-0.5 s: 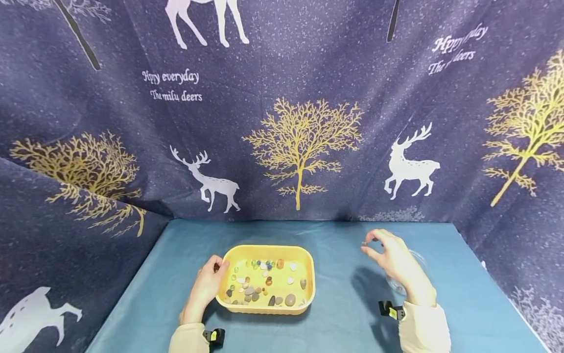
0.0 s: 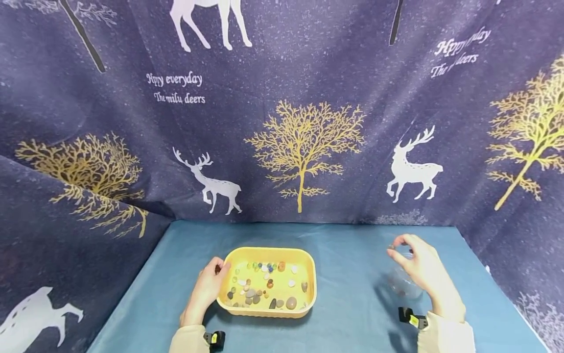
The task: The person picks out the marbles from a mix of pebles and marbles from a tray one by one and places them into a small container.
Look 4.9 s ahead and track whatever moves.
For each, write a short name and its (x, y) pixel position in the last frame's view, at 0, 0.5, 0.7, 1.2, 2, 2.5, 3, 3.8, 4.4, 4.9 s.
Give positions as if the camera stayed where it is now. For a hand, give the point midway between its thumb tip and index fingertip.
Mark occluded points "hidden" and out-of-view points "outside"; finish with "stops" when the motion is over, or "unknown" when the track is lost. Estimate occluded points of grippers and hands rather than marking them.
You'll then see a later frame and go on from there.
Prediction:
brownish glass marble: (391, 247) (408, 254) (409, 258) (406, 267) (403, 281) (401, 292) stops
right hand: (391, 250) (408, 256) (410, 262) (406, 270) (409, 265) (407, 250) (363, 245) (287, 268) (267, 263) (251, 268)

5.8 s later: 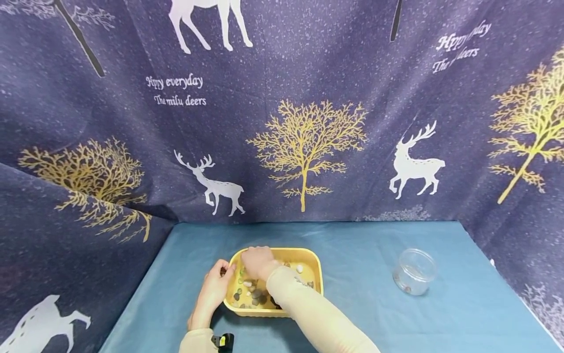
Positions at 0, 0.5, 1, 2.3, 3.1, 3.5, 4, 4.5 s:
green glass marble: (243, 272) (248, 265) (258, 262) (351, 241) (396, 241) (410, 246) (419, 256) (415, 262)
right hand: (244, 272) (250, 271) (256, 267) (351, 243) (396, 242) (410, 247) (418, 260) (414, 265)

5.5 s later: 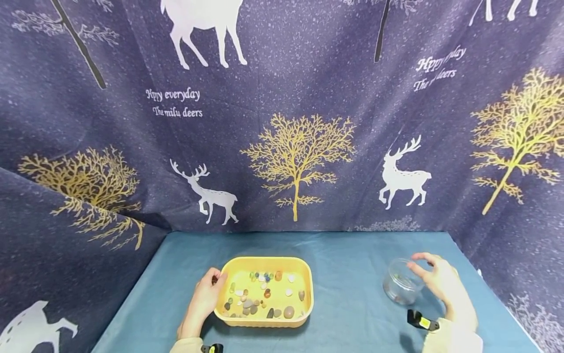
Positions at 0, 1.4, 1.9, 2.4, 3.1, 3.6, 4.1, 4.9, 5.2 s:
clear glass marble: (243, 297) (243, 297) (243, 297) (244, 293) (244, 288) (247, 275) (265, 271) (314, 258) (332, 254)
right hand: (409, 261) (281, 255) (246, 272) (241, 295) (247, 293) (252, 282) (265, 277) (312, 261) (330, 258)

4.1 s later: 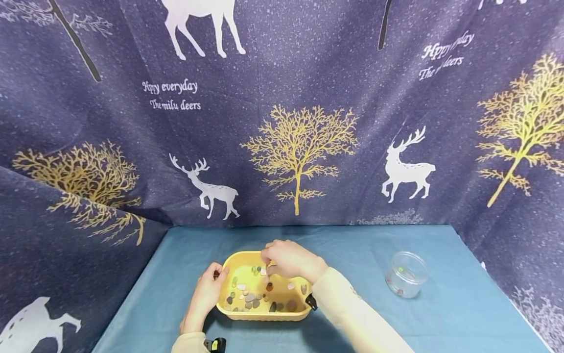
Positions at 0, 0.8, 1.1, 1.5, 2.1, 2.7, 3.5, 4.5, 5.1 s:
clear glass marble: (267, 266) (316, 253) (334, 249) (360, 248) (395, 248) (405, 257) (403, 261) hidden hidden
right hand: (267, 272) (313, 256) (332, 252) (359, 251) (394, 252) (405, 261) (403, 263) (375, 242) (309, 245)

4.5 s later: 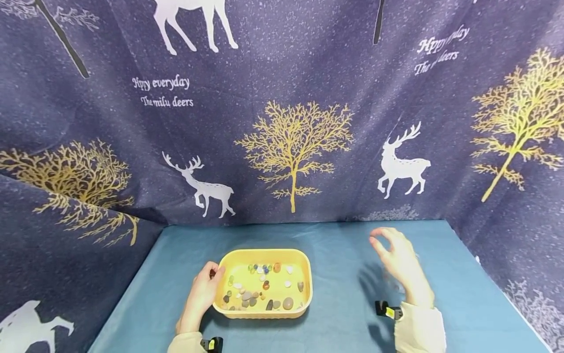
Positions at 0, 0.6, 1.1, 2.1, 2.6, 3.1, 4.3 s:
pale green glass marble: (231, 278) (231, 278) (231, 278) (231, 278) (232, 277) (237, 266) (293, 261)
right hand: (371, 238) (305, 242) (251, 254) (235, 280) (233, 278) (240, 274) (295, 264)

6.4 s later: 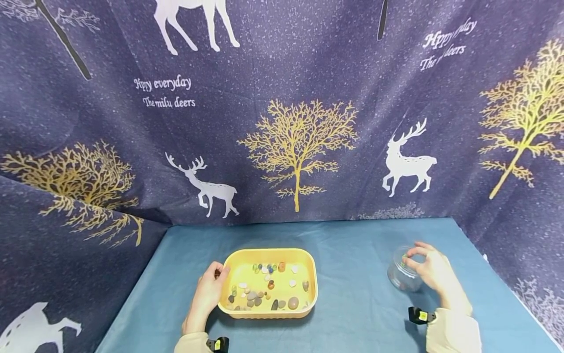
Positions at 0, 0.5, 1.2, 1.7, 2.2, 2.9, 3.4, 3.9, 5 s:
green glass marble: (234, 292) (234, 292) (234, 292) (234, 292) (234, 292) (234, 292) (234, 292) (233, 289) (251, 277)
right hand: (406, 260) (407, 258) (398, 239) (336, 246) (287, 251) (237, 265) (238, 288) (232, 290) (251, 282)

